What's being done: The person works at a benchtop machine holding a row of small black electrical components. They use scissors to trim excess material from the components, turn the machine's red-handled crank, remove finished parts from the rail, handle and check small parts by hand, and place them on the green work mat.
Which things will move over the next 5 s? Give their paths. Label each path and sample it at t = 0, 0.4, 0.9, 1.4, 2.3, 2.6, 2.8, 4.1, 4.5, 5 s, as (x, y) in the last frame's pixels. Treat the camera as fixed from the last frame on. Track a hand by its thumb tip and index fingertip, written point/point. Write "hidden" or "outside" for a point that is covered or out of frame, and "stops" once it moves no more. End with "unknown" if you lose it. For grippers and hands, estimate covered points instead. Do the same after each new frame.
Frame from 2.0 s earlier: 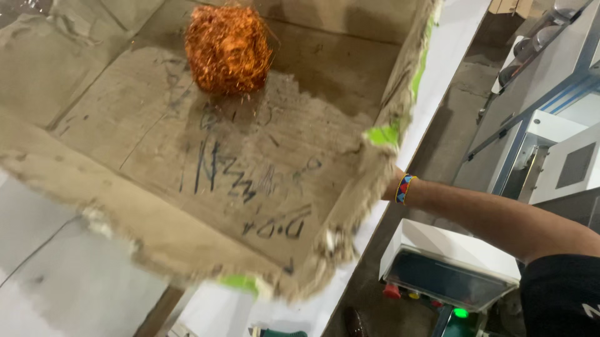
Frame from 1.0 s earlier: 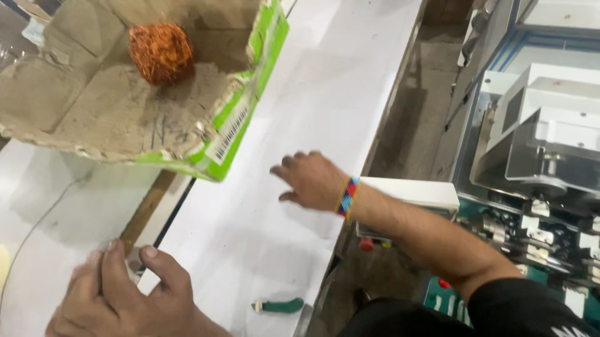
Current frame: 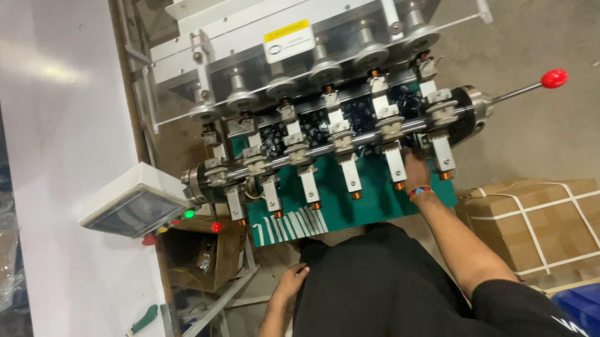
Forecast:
black-handled scissors: (419, 148) (400, 148) (419, 237) (490, 99) (533, 121) (533, 136) (474, 110) (384, 126) (410, 155) (409, 155)
left hand: (312, 262)/(310, 257) (332, 248)/(327, 242) (360, 211)/(361, 214) (427, 95)/(419, 97) (436, 103)/(432, 101) (456, 94)/(447, 92) (394, 93)/(384, 99) (343, 119)/(335, 124) (341, 115)/(338, 114) (344, 115)/(335, 115)
right hand: (394, 160)/(399, 152) (390, 151)/(399, 137) (430, 243)/(422, 227) (498, 117)/(499, 83) (557, 129)/(545, 110) (557, 139)/(532, 117) (487, 129)/(479, 94) (397, 143)/(389, 113) (429, 168)/(411, 141) (425, 170)/(408, 140)

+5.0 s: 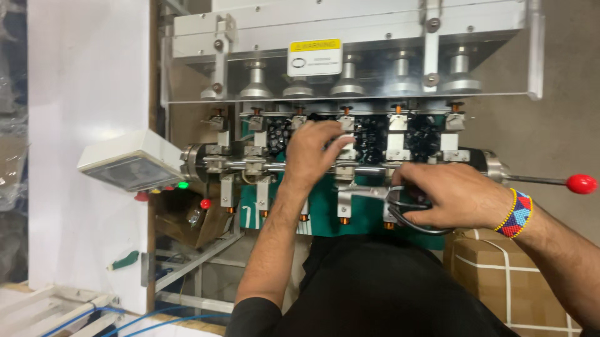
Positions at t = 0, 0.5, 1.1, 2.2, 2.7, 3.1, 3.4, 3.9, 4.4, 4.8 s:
black-handled scissors: (392, 196) (317, 161) (372, 228) (304, 188) (376, 260) (371, 258) (374, 257) (362, 252) (339, 254) (347, 262)
left hand: (340, 134)/(333, 130) (293, 132)/(288, 134) (308, 136)/(307, 139) (267, 136)/(262, 135) (286, 250)/(283, 253) (182, 191)/(189, 184) (187, 187)/(193, 181) (179, 186)/(191, 178) (178, 194)/(192, 191) (245, 198)/(245, 195)
right hand: (401, 217)/(397, 180) (325, 178)/(331, 147) (385, 245)/(376, 213) (310, 210)/(318, 175) (387, 272)/(378, 255) (378, 270)/(372, 254) (382, 267)/(375, 248) (371, 260)/(365, 242) (348, 266)/(343, 252) (353, 275)/(349, 258)

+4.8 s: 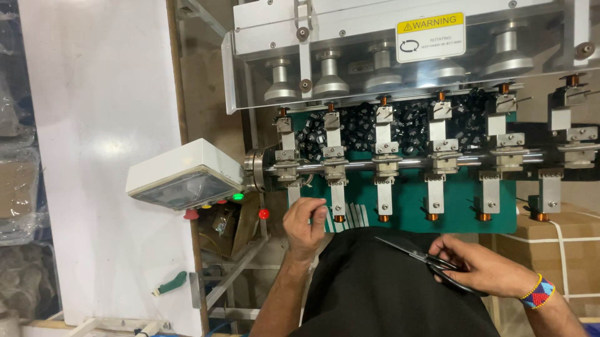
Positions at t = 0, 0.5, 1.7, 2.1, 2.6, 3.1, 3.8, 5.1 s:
black-handled scissors: (429, 260) (458, 253) (490, 252) (494, 255) (499, 256) (501, 252) (405, 160) (384, 149)
left hand: (321, 206)/(318, 202) (421, 168)/(415, 155) (443, 100)/(442, 92) (428, 126)/(433, 114) (453, 119)/(451, 115) (443, 115)/(441, 110) (293, 137)/(287, 137) (250, 194)/(245, 193)
right hand: (440, 273)/(430, 255) (471, 267)/(459, 250) (507, 266)/(492, 247) (511, 270)/(497, 249) (515, 270)/(500, 250) (520, 265)/(502, 244) (418, 187)/(419, 145) (387, 171)/(401, 133)

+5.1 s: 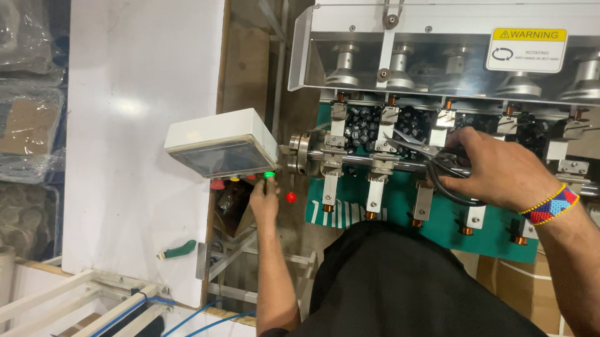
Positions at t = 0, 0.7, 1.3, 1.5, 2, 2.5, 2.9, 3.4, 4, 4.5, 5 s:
black-handled scissors: (434, 156) (416, 155) (448, 198) (437, 211) (442, 216) (361, 146) (392, 204) (429, 267) (581, 282) outside (596, 250)
left hand: (275, 176)/(268, 174) (389, 123)/(380, 126) (377, 113)/(375, 113) (389, 123)/(387, 121) (409, 132)/(403, 134) (336, 122)/(328, 125) (336, 119)/(334, 118) (350, 121)/(347, 121) (443, 184)/(438, 174) outside/(589, 210) outside
right hand: (434, 179)/(454, 144) (428, 176)/(435, 148) (463, 220)/(465, 191) (452, 231)/(453, 201) (456, 235)/(452, 203) (371, 164)/(378, 135) (404, 223)/(401, 194) (436, 279)/(435, 267) (569, 304)/outside (599, 283)/outside (589, 269)/outside

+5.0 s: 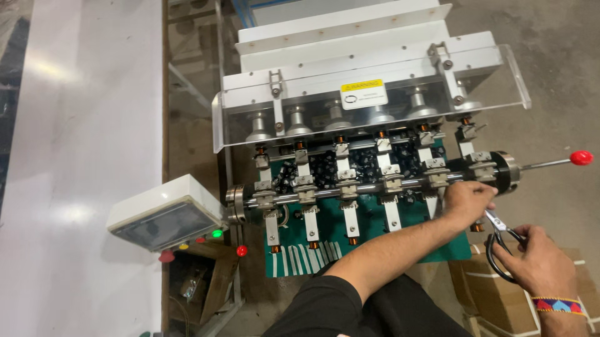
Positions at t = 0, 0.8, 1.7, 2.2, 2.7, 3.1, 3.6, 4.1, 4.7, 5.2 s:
black-handled scissors: (500, 229) (475, 277) (424, 208) stops
left hand: (495, 190)/(495, 191) (500, 190)/(498, 192) (501, 191)/(503, 191) (502, 199)/(502, 197) (411, 278)/(416, 271) (362, 275)/(371, 264) (360, 274)/(370, 264) (361, 272)/(370, 262) stops
right hand: (496, 244)/(526, 233) (465, 275)/(477, 261) (502, 193)/(500, 182) (500, 182)/(496, 181) (569, 137)/(565, 140) (495, 128)/(495, 126) (495, 120)/(495, 118) (505, 116)/(511, 114) (498, 120)/(499, 118) (514, 123)/(519, 124)

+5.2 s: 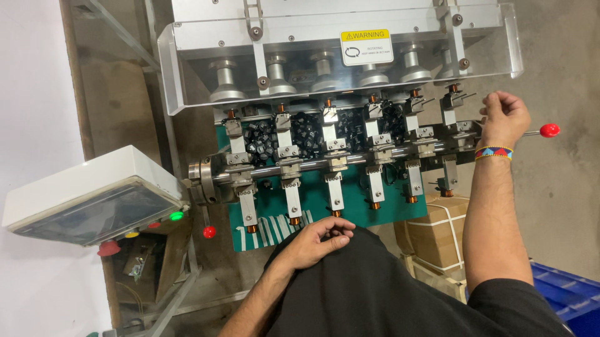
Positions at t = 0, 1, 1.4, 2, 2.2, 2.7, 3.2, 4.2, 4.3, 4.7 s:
small copper-wound black bobbin: (447, 193) (447, 193) (447, 193) (447, 193) (447, 193) (446, 195) (420, 210) (338, 248) (326, 241) (304, 226)
left hand: (347, 241)/(352, 228) (346, 241)/(351, 228) (341, 242)/(346, 229) (343, 246)/(347, 235) (359, 248)/(359, 238) (435, 194)/(453, 177) (438, 244)/(445, 231) (335, 255)/(335, 234) (324, 251)/(324, 231) (304, 234)/(302, 213)
right hand: (490, 90)/(494, 91) (463, 100)/(469, 98) (421, 174)/(422, 173) (400, 191)/(412, 183) (435, 192)/(438, 193) (426, 203)/(430, 194) (422, 207)/(412, 218) (354, 242)/(330, 228) (339, 238)/(318, 235) (341, 260)/(337, 266)

